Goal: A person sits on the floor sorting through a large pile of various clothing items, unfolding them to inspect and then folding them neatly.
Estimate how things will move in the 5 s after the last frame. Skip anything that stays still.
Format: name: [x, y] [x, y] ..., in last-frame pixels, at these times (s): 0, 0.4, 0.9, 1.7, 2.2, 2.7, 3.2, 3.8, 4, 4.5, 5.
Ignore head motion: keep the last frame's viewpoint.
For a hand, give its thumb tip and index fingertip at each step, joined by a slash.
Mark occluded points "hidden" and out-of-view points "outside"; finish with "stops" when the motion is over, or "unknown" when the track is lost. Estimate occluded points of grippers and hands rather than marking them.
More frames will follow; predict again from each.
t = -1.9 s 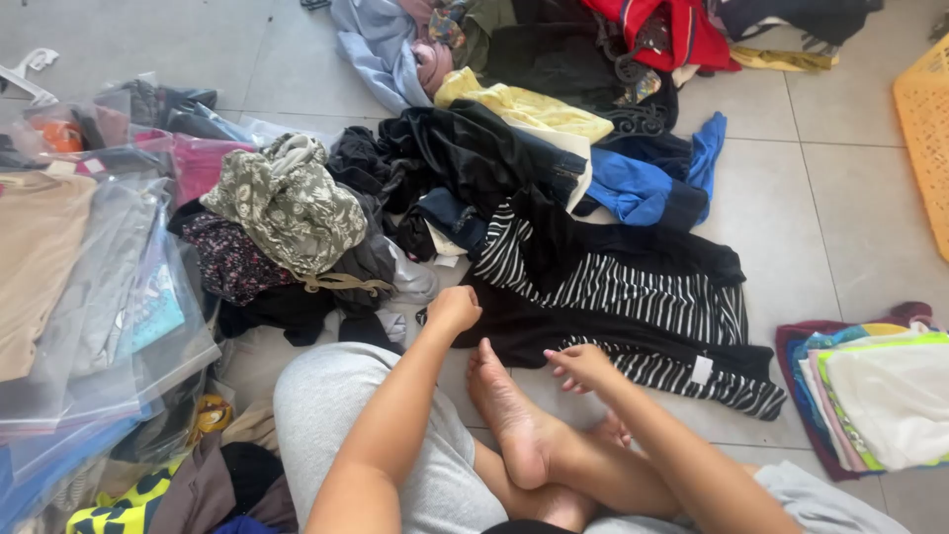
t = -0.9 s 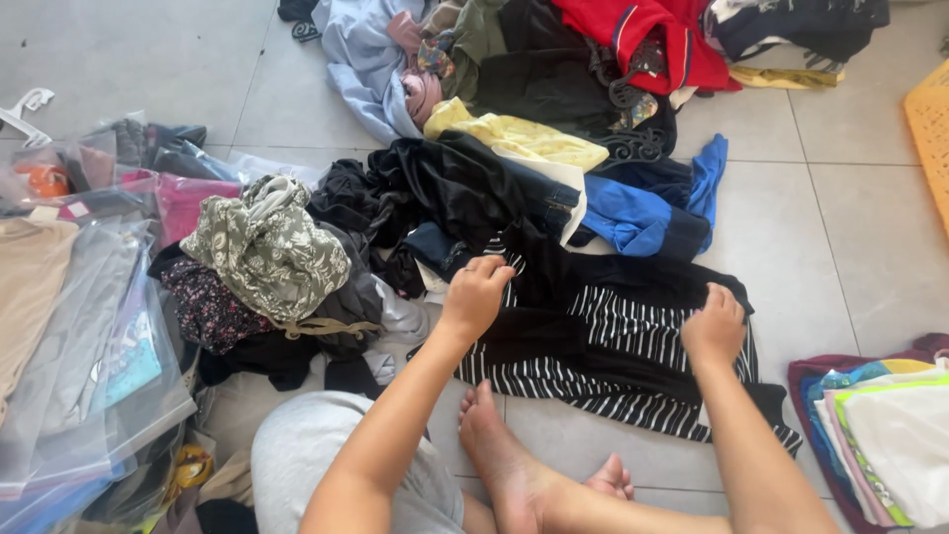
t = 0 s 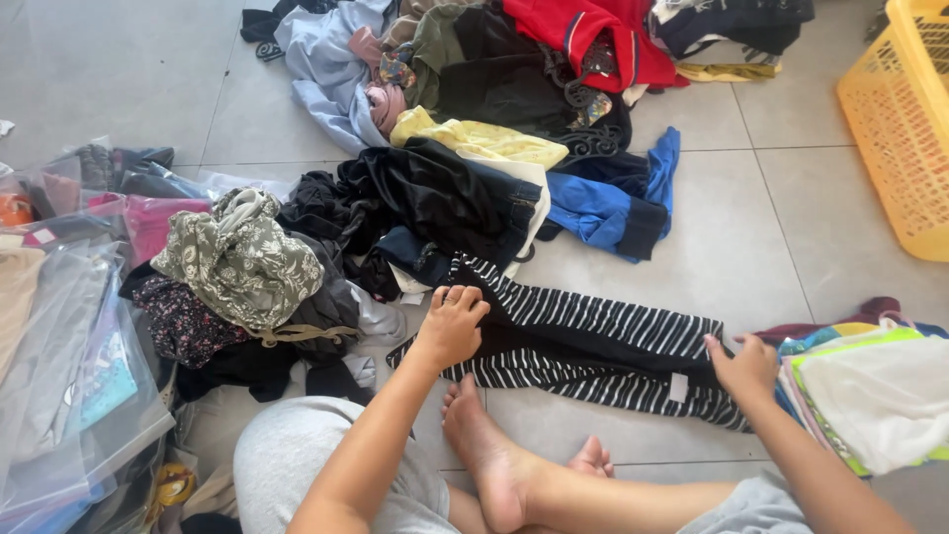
black and white striped top: [578, 341] [567, 346] [632, 377] [573, 356] [572, 348] [614, 343] [646, 353] [947, 403] outside [919, 394] [882, 392]
left hand: [474, 325]/[485, 312] [502, 357]/[503, 313] [527, 332]/[524, 313] [521, 342]/[501, 307] [576, 329]/[593, 349] [592, 317]/[623, 338] [608, 320]/[659, 343] [649, 385]/[642, 381] [632, 435]/[623, 390] [633, 443]/[634, 389] [639, 444]/[640, 390]
right hand: [697, 341]/[725, 349] [684, 363]/[693, 367] [754, 351]/[774, 349] [615, 360]/[651, 357] [570, 400]/[572, 356] [794, 317]/[746, 296] [735, 315]/[701, 307] outside outside outside outside

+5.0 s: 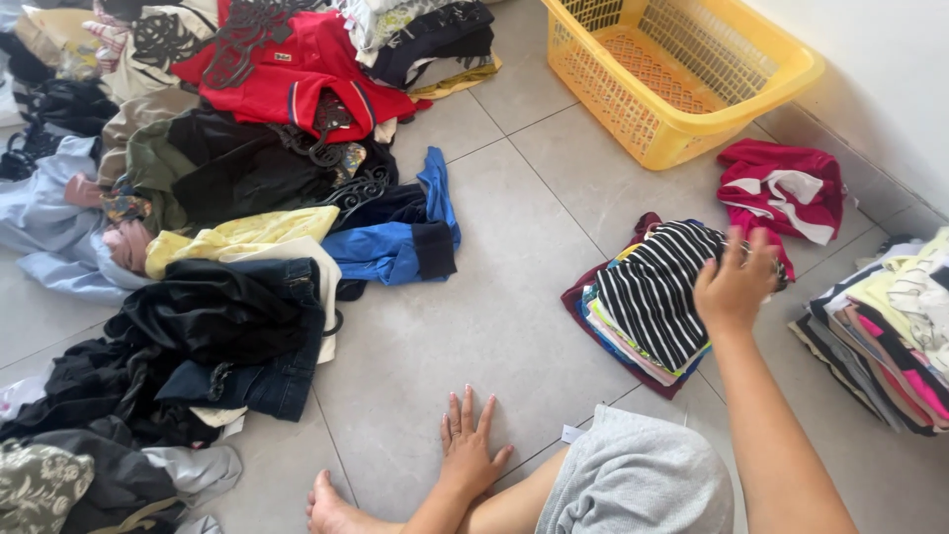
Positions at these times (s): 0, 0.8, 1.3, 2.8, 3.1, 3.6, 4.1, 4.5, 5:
black top with white logo: [215, 314] [215, 314] [229, 311] [421, 433] [387, 440] [410, 435] [417, 445] [408, 485] [357, 510]
left hand: [509, 449]/[492, 397] [334, 512]/[332, 469] [242, 408]/[244, 397] [273, 434]/[277, 429] [236, 441]/[226, 423] [316, 442]/[281, 400] [281, 446]/[291, 466] outside/[362, 428] [305, 486]/[306, 475]
right hand: [714, 258]/[736, 224] [451, 377]/[446, 337] [294, 364]/[299, 330] [536, 321]/[531, 322] [460, 414]/[456, 354] [539, 328]/[524, 334] [526, 336]/[513, 344] [420, 409]/[428, 389] [412, 514]/[413, 507]

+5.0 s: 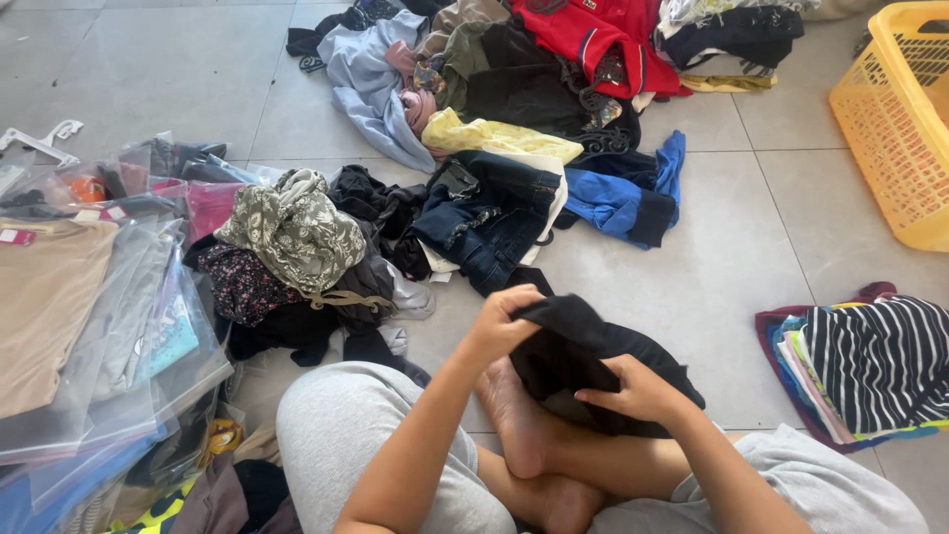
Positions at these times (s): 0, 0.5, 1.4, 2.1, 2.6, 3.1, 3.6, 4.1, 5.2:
black top with white logo: [593, 356] [586, 335] [574, 323] [564, 345] [544, 348] [543, 341] [651, 297] [708, 242] [651, 306]
left hand: [549, 322]/[557, 314] [494, 299]/[514, 290] [382, 256]/[394, 252] [403, 274]/[413, 269] [412, 285]/[422, 277] [377, 286]/[381, 283] [486, 201]/[512, 191] [528, 241]/[563, 218] [543, 308]/[516, 280]
right hand: [583, 399]/[583, 396] [687, 352]/[689, 348] [751, 329]/[753, 314] [675, 323]/[694, 314] [611, 358]/[632, 366] [669, 341]/[673, 343] [886, 253]/[883, 271] outside [771, 386]/[790, 360]

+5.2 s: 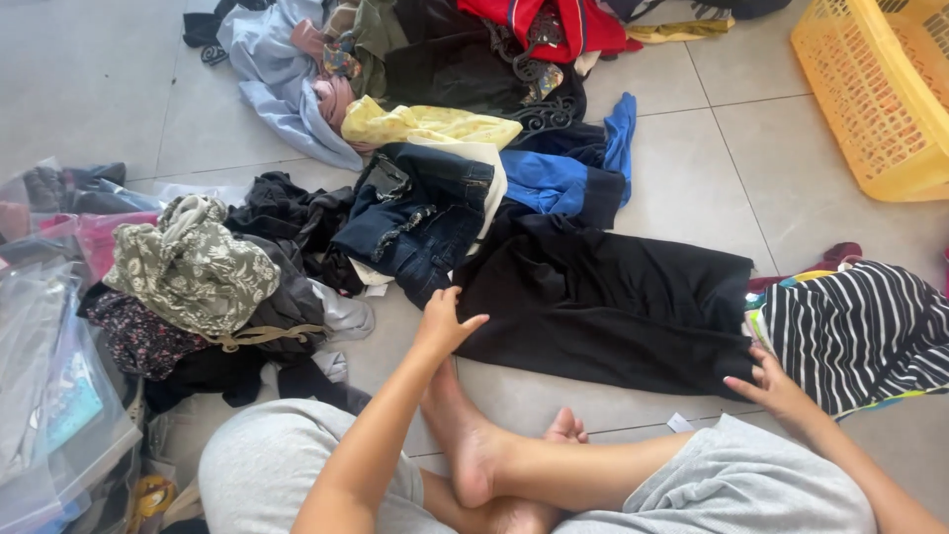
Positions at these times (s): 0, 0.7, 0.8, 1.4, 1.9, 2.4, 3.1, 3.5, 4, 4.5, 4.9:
black top with white logo: [601, 304] [599, 309] [599, 309] [591, 328] [584, 336] [599, 344] [582, 352] [585, 352] [580, 349] [597, 342] [555, 353]
left hand: [486, 317]/[457, 288] [457, 356]/[422, 352] [450, 359]/[422, 352] [410, 369]/[400, 363] [486, 295]/[483, 281] [513, 234]/[519, 234] [454, 310]/[465, 322] [460, 300]/[455, 299] [475, 317]/[479, 307] [467, 310]/[443, 303] [491, 281]/[514, 292]
right hand: [727, 381]/[748, 346] [732, 396]/[741, 368] [738, 387]/[744, 367] [734, 412]/[724, 383] [705, 341]/[704, 321] [721, 297]/[709, 291] [742, 376]/[737, 373] [709, 370]/[753, 400] [700, 358]/[719, 357] [766, 342]/[764, 329] [605, 315]/[627, 293]

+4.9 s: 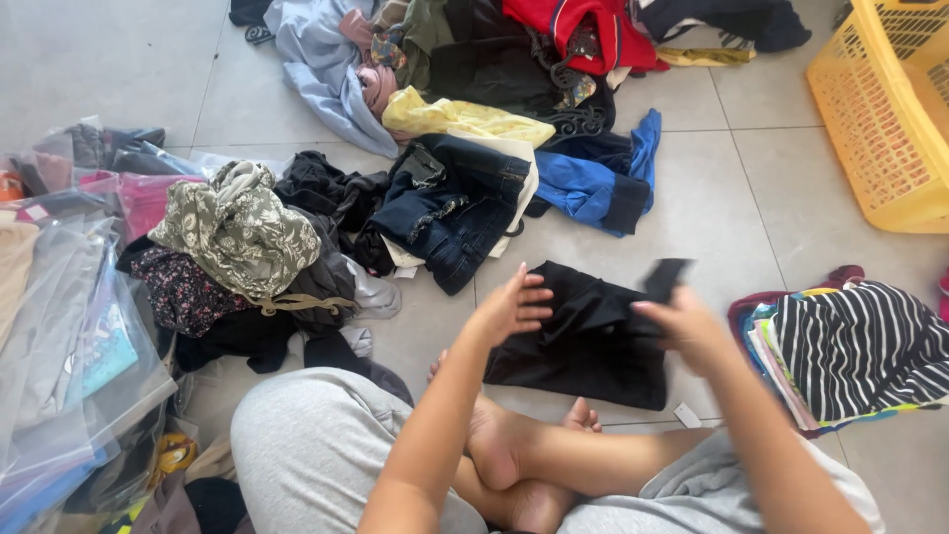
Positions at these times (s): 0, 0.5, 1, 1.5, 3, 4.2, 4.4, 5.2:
black top with white logo: [581, 338] [575, 332] [560, 326] [585, 294] [862, 328] [844, 334] stops
white garment: [525, 160] [525, 160] [525, 160] [525, 160] [525, 160] [525, 160] [525, 160] [494, 160]
left hand: [524, 265]/[542, 279] [534, 320]/[516, 292] [544, 289]/[568, 302] [572, 273]/[597, 291] [813, 303]/[780, 310] [564, 339]/[511, 298] [571, 329]/[523, 290] [576, 324]/[526, 285]
right hand: [634, 302]/[652, 286] [613, 336]/[659, 330] [552, 387]/[528, 359] [723, 319]/[615, 301] [909, 328]/[913, 332] [888, 308]/outside [781, 285]/[816, 259] [503, 203]/[506, 186]

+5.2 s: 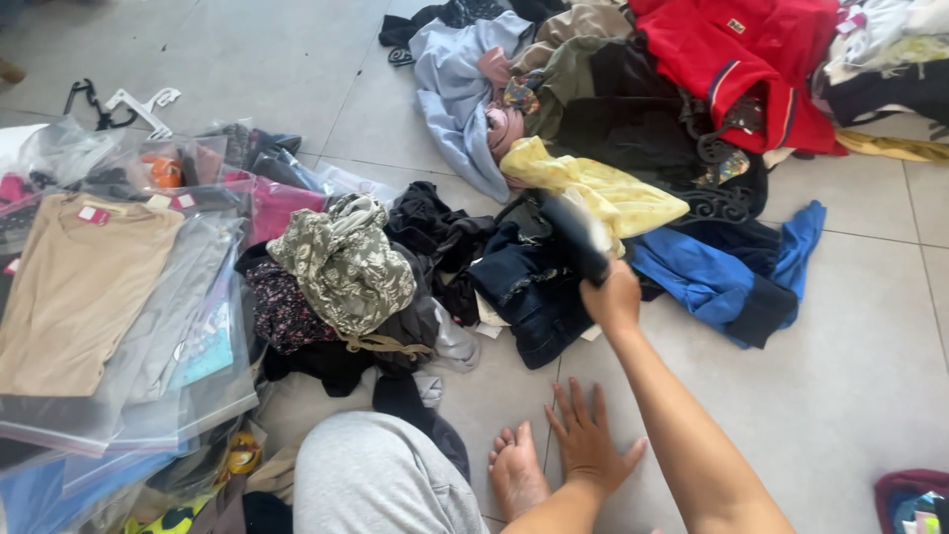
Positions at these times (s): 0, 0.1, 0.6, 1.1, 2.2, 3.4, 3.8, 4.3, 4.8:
dark denim shorts: [541, 282] [524, 291] [508, 403] [552, 437] outside [251, 334] outside stops
white garment: [590, 230] [562, 258] [571, 384] [663, 408] [583, 392] [559, 400] [566, 386] [480, 286] [314, 240]
blue top on black hanger: [712, 282] [712, 282] [688, 398] [721, 530] [708, 478] [690, 410] [736, 384] [756, 396] [742, 388]
left hand: [645, 440]/[595, 383] [641, 442]/[592, 386] [659, 481]/[619, 430] [554, 422]/[573, 472] [528, 445]/[541, 392] [334, 317]/[313, 336] [544, 438]/[550, 352] [427, 318]/[395, 285] [332, 287]/[294, 264]
right hand: [590, 281]/[598, 261] [576, 324]/[568, 301] [580, 497]/[608, 469] [674, 452]/[692, 449] [632, 461]/[627, 424] [726, 482]/[726, 453] [793, 502]/[797, 473] [822, 498]/[829, 466] [808, 494]/[815, 469]

